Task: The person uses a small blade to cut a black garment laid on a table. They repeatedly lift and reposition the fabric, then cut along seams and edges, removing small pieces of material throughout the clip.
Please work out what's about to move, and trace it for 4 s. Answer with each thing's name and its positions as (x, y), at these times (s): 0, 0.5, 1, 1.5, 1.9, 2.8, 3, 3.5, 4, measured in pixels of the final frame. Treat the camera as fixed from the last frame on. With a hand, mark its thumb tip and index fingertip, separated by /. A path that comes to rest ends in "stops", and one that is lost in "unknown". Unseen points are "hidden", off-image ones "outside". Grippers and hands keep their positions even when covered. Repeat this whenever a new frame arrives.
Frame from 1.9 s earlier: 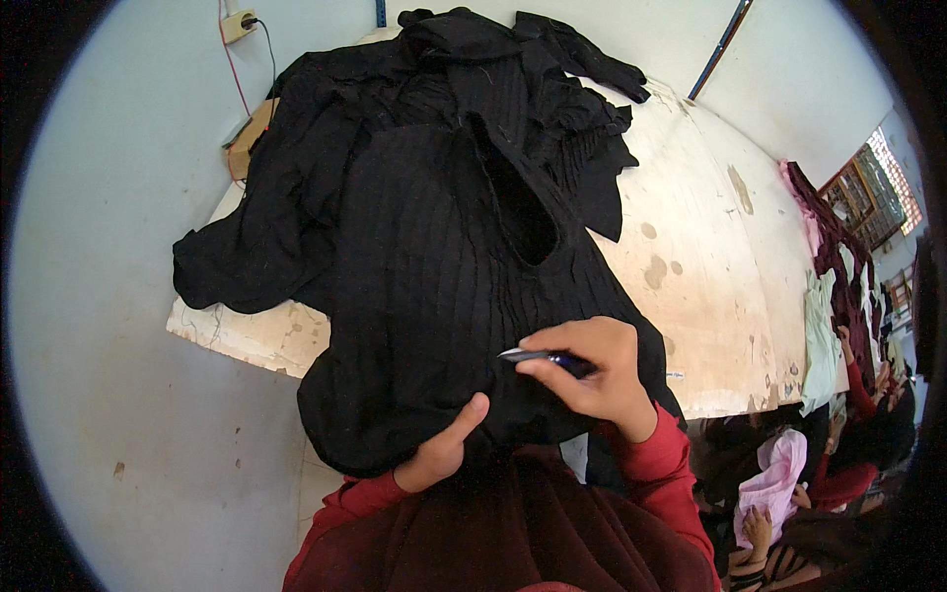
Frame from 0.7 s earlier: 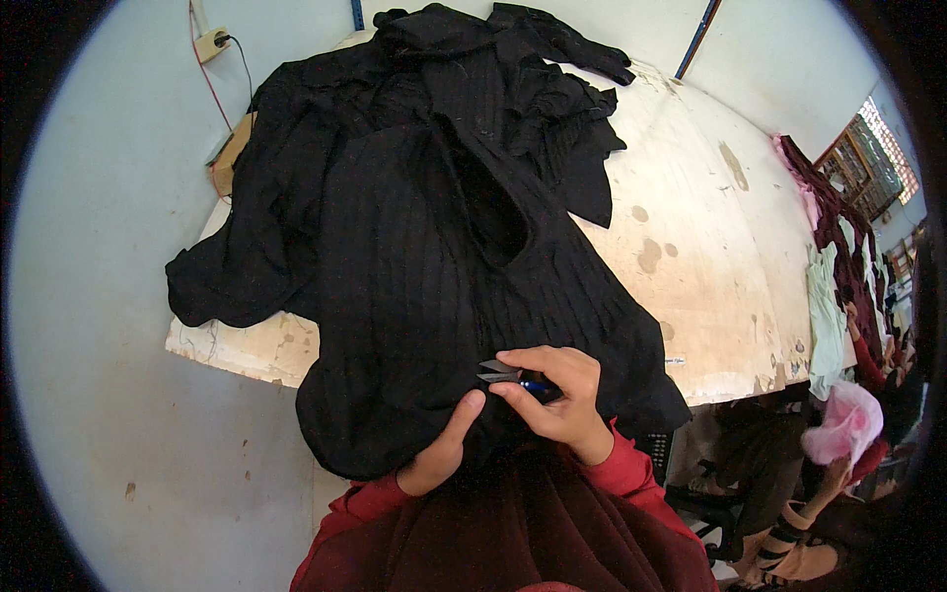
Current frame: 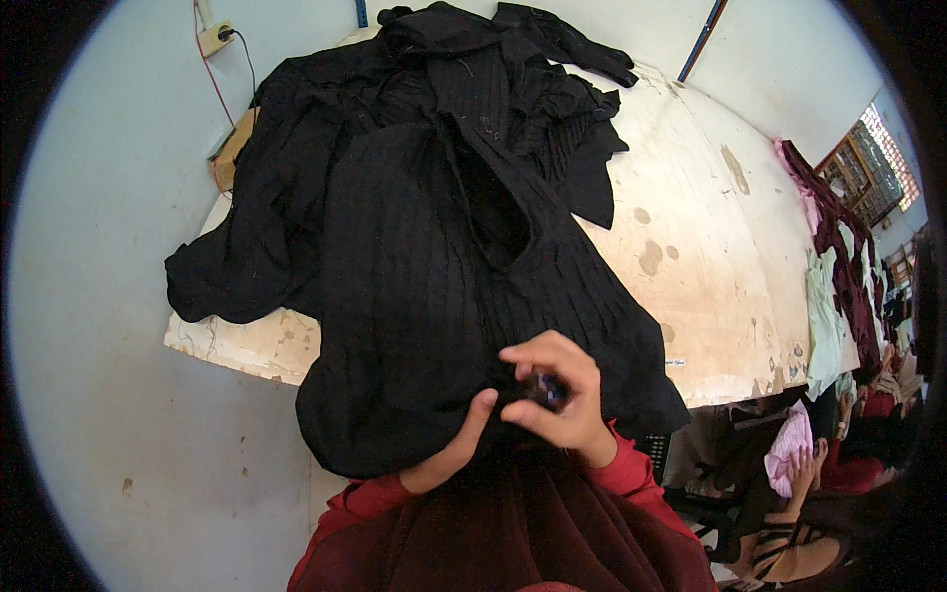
blue thread snips: (539, 389) (510, 413) (518, 373) (537, 387) (520, 386) (517, 372) (510, 370) (510, 370) (539, 353)
left hand: (489, 401)/(478, 372) (457, 387)/(490, 378) (450, 388)/(466, 368) (451, 376)/(480, 359) (467, 389)/(491, 365) stops
right hand: (500, 410)/(504, 355) (482, 419)/(471, 395) (499, 379)/(510, 357) (502, 395)/(499, 360) (491, 392)/(485, 343) (499, 378)/(505, 355) (496, 377)/(498, 358) (497, 378)/(496, 358) (504, 378)/(511, 348)

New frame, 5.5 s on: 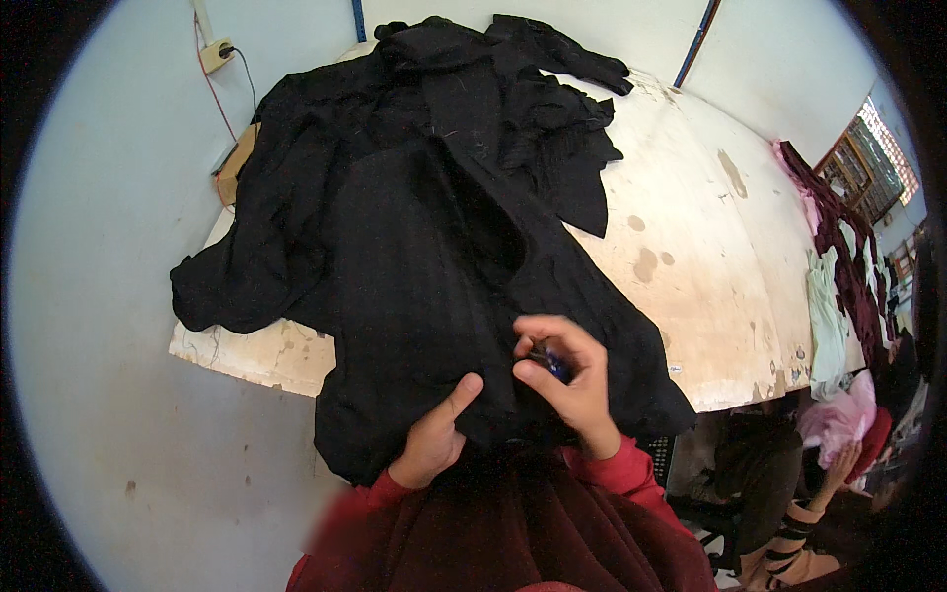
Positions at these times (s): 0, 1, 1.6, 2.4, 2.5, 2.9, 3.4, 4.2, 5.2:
blue thread snips: (547, 361) (517, 371) (522, 343) (524, 370) (529, 368) (515, 372) (511, 369) (524, 376) (495, 375)
left hand: (466, 375)/(485, 354) (465, 377)/(493, 365) (479, 391)/(479, 367) (487, 397)/(463, 374) (485, 397)/(457, 374) (489, 397)/(467, 373) (489, 399)/(467, 369) (484, 395)/(455, 358) (442, 388)/(477, 365)
right hand: (511, 368)/(517, 329) (504, 382)/(506, 360) (489, 365)/(489, 368) (513, 378)/(514, 359) (515, 375)/(516, 356) (502, 380)/(502, 357) (496, 377)/(495, 356) (485, 383)/(486, 343) (486, 385)/(489, 357)

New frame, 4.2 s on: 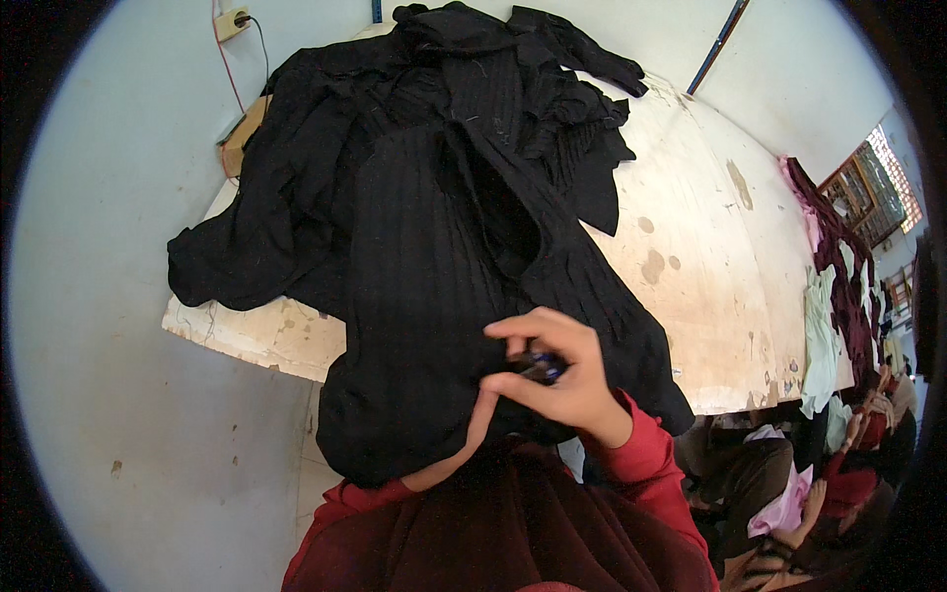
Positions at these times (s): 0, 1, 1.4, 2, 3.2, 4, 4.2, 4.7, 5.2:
blue thread snips: (537, 366) (510, 363) (508, 359) (513, 351) (539, 345) (531, 363) (525, 363) (518, 363) (530, 377)
left hand: (493, 383)/(466, 343) (448, 373)/(484, 352) (446, 376)/(476, 350) (478, 376)/(464, 345) (471, 383)/(443, 349) (458, 365)/(488, 352) (458, 366)/(486, 352) (459, 370)/(490, 355) (465, 379)/(472, 358)
right hand: (497, 371)/(501, 329) (500, 373)/(505, 344) (496, 368)/(503, 346) (482, 354)/(486, 342) (506, 368)/(514, 326) (502, 381)/(509, 343) (502, 371)/(510, 346) (494, 369)/(505, 348) (481, 382)/(490, 358)

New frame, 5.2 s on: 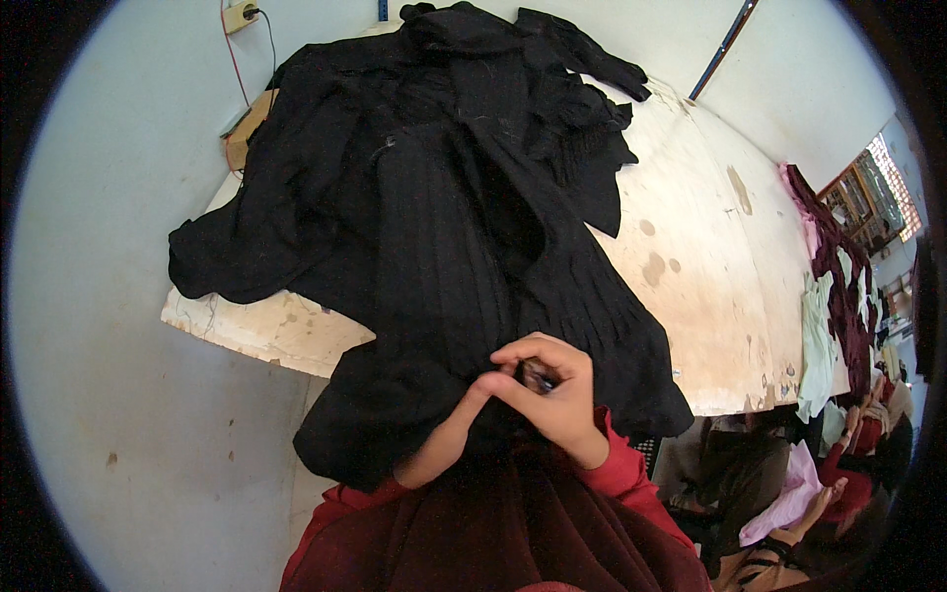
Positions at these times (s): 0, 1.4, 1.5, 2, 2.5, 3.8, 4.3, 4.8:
blue thread snips: (536, 377) (536, 369) (533, 369) (528, 369) (528, 367) (553, 402) (546, 370) (551, 363)
left hand: (469, 379)/(475, 359) (493, 392)/(457, 365) (493, 392)/(459, 364) (495, 394)/(468, 362) (481, 386)/(454, 359) (478, 395)/(475, 377) (471, 393)/(469, 363) (469, 396)/(472, 377)
right hand: (487, 382)/(496, 358) (511, 373)/(520, 351) (507, 373)/(516, 351) (502, 371)/(511, 350) (509, 374)/(517, 352) (519, 428)/(514, 380) (521, 377)/(527, 355) (523, 373)/(529, 350)

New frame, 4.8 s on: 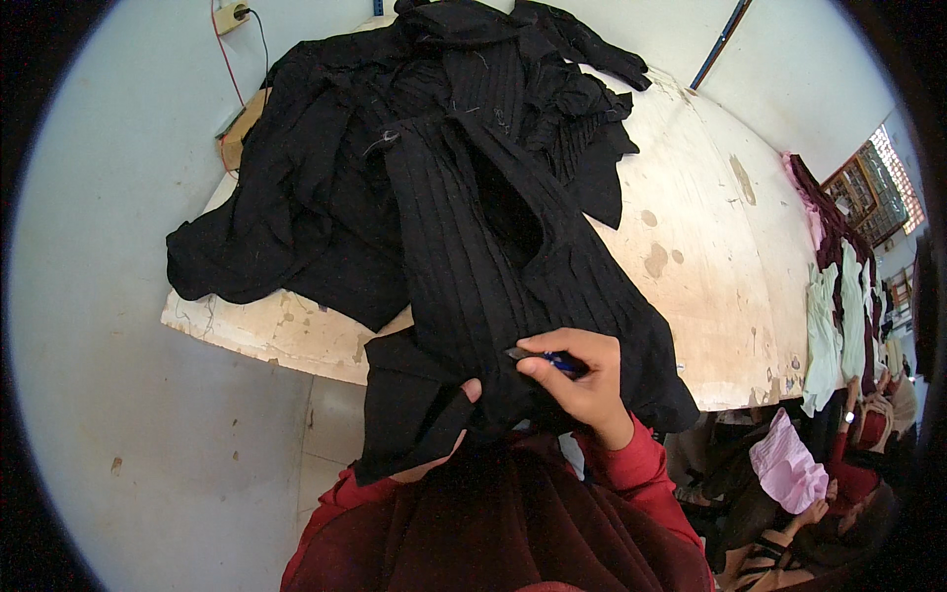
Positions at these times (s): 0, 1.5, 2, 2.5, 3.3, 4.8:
blue thread snips: (547, 360) (550, 366) (535, 370) (561, 357) (598, 334) (533, 357)
left hand: (467, 393)/(470, 373) (485, 394)/(481, 362) (480, 400)/(473, 363) (478, 399)/(469, 360) (471, 408)/(457, 361) (288, 379)/(304, 364)
right hand: (519, 370)/(525, 347) (532, 376)/(540, 352) (519, 379)/(524, 358) (522, 385)/(528, 343) (543, 335)/(546, 316) (513, 361)/(512, 347)

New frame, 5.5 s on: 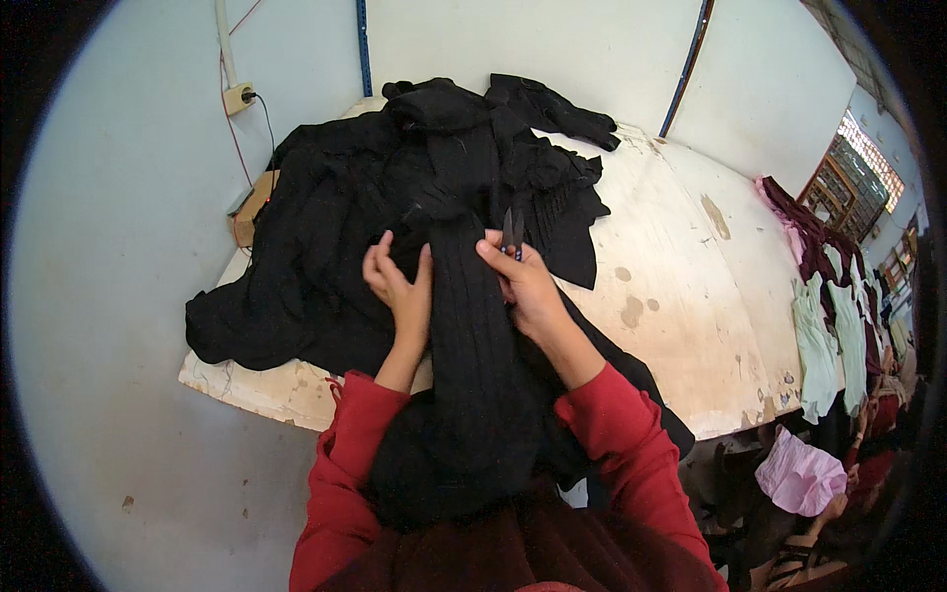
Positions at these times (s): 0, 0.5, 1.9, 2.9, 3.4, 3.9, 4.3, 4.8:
black pleated garment: (481, 377) (482, 344) (472, 384) stops
blue thread snips: (512, 240) (602, 254) (544, 333) (532, 243) (491, 313) (491, 308) (484, 308) (488, 291)
left hand: (431, 255)/(387, 231) (372, 221)/(361, 185) (453, 282)/(448, 263) (430, 278)/(439, 287) (434, 275)/(449, 277) (432, 278)/(447, 274) (433, 279)/(439, 294) (443, 292)/(445, 292)
right hand: (472, 246)/(471, 245) (582, 250)/(585, 222) (521, 338)/(523, 319) (498, 246)/(504, 231) (476, 319)/(486, 304) (472, 312)/(482, 296) (466, 312)/(477, 299) (464, 293)/(466, 275)

